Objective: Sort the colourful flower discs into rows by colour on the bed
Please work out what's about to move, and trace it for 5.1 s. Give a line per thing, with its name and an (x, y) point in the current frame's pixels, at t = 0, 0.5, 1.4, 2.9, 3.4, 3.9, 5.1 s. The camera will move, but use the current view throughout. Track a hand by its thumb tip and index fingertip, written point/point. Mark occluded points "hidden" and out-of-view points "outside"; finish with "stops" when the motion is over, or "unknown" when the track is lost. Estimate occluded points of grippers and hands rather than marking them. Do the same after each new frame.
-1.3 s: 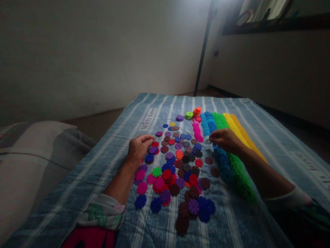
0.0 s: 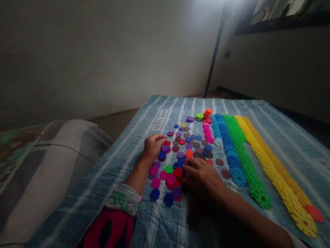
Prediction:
dark blue flower disc: hidden hidden (217, 211) (215, 203) (215, 206) (217, 205) (220, 140)
right hand: (185, 179)/(184, 174) (184, 204)/(180, 201) (220, 214)/(219, 203) (217, 204)/(211, 204) (217, 206)/(213, 210) (224, 203)/(215, 211) (221, 143)/(221, 143)

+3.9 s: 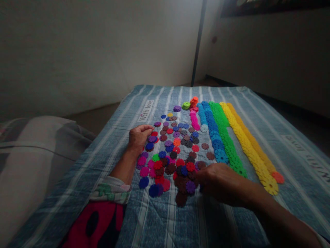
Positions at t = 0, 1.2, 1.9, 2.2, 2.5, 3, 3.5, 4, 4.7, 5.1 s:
dark blue flower disc: (200, 185) (205, 127) (204, 130) (204, 130) (204, 130) (204, 130) (204, 130) (204, 130) hidden hidden
dark blue flower disc: (204, 184) (204, 184) (204, 184) (204, 184) (204, 182) (205, 182) (208, 129) (204, 129) stops
right hand: (206, 181)/(199, 190) (206, 130)/(206, 130) (207, 130)/(207, 128) (203, 157)/(202, 157) (208, 187)/(202, 184) (211, 184)/(208, 187) (207, 130)/(206, 130) (202, 131)/(201, 130) stops

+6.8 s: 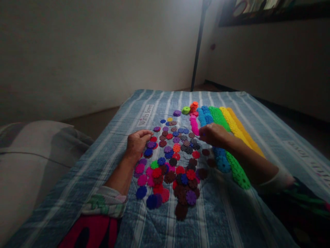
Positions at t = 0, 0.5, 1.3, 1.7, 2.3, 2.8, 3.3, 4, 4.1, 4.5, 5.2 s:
dark blue flower disc: (196, 146) (194, 144) (190, 144) (203, 129) (205, 136) (205, 138) (204, 139) hidden hidden hidden hidden
dark blue flower disc: (186, 131) (186, 131) (186, 131) (186, 131) (186, 131) (185, 131) (187, 131) (205, 137) stops
dark blue flower disc: (181, 130) (181, 130) (181, 130) (181, 130) (181, 130) (181, 130) (181, 130) (181, 130) (181, 130) (181, 130) (188, 129)
right hand: (201, 138)/(201, 138) (198, 145)/(194, 143) (190, 144)/(189, 145) (202, 130)/(202, 132) (204, 133)/(203, 133) (187, 132)/(186, 130) (189, 132)/(188, 131) (208, 137)/(207, 137) (207, 136)/(207, 136) (184, 133)/(186, 134) (189, 128)/(188, 128)

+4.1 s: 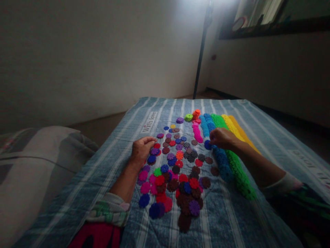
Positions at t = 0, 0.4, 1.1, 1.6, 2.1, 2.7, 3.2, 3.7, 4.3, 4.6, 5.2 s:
dark blue flower disc: (184, 138) (184, 138) (192, 136) (208, 144) (208, 144) (209, 144) hidden hidden hidden hidden hidden
dark blue flower disc: (177, 136) (177, 136) (177, 136) (177, 136) (177, 136) (177, 138) (202, 144) (208, 144) stops
left hand: (156, 143)/(156, 140) (156, 143)/(157, 140) (156, 143)/(157, 140) (156, 143)/(156, 140) (156, 143)/(157, 140) (155, 144)/(157, 141) (155, 143)/(158, 142) (155, 144)/(158, 143) (156, 145)/(160, 144) (156, 145)/(158, 143) (163, 132)/(164, 128)
right hand: (211, 143)/(211, 143) (188, 140)/(189, 141) (192, 135)/(191, 135) (211, 144)/(209, 146) (195, 143)/(196, 143) (179, 143)/(178, 140) (202, 142)/(203, 145) (210, 143)/(210, 146) (197, 171)/(198, 178) (192, 184)/(191, 188) (182, 192)/(183, 196)

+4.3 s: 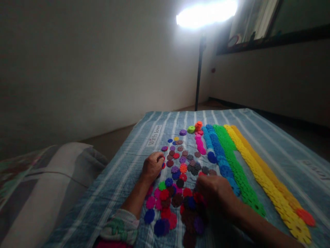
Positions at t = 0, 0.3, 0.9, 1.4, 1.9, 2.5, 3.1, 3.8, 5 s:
dark blue flower disc: (170, 141) (170, 141) (170, 140) (170, 141) (174, 143) (175, 142) (194, 145) (214, 158) (214, 158)
left hand: (162, 158)/(165, 157) (161, 158)/(164, 156) (168, 144)/(169, 140) (169, 143)/(169, 141) (171, 144)/(173, 143) (173, 146)/(173, 144) (191, 147)/(192, 145) (211, 160)/(214, 159) (162, 158)/(164, 157)
right hand: (202, 184)/(203, 191) (197, 198)/(196, 202) (187, 206)/(189, 211) (190, 209)/(195, 216) (188, 208)/(193, 213) (187, 206)/(193, 213) (183, 209)/(192, 212) (183, 212)/(191, 211) (186, 214)/(195, 217)

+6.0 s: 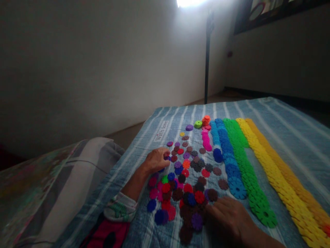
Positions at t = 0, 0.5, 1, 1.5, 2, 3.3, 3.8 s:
dark blue flower disc: (167, 158) (166, 153) (168, 147) (170, 147) (173, 147) (221, 158) (218, 158)
left hand: (167, 162)/(170, 157) (168, 156)/(169, 154) (171, 151)/(170, 148) (172, 150)/(171, 146) (173, 150)/(175, 147) (219, 162)/(219, 161) (184, 150)/(185, 151)

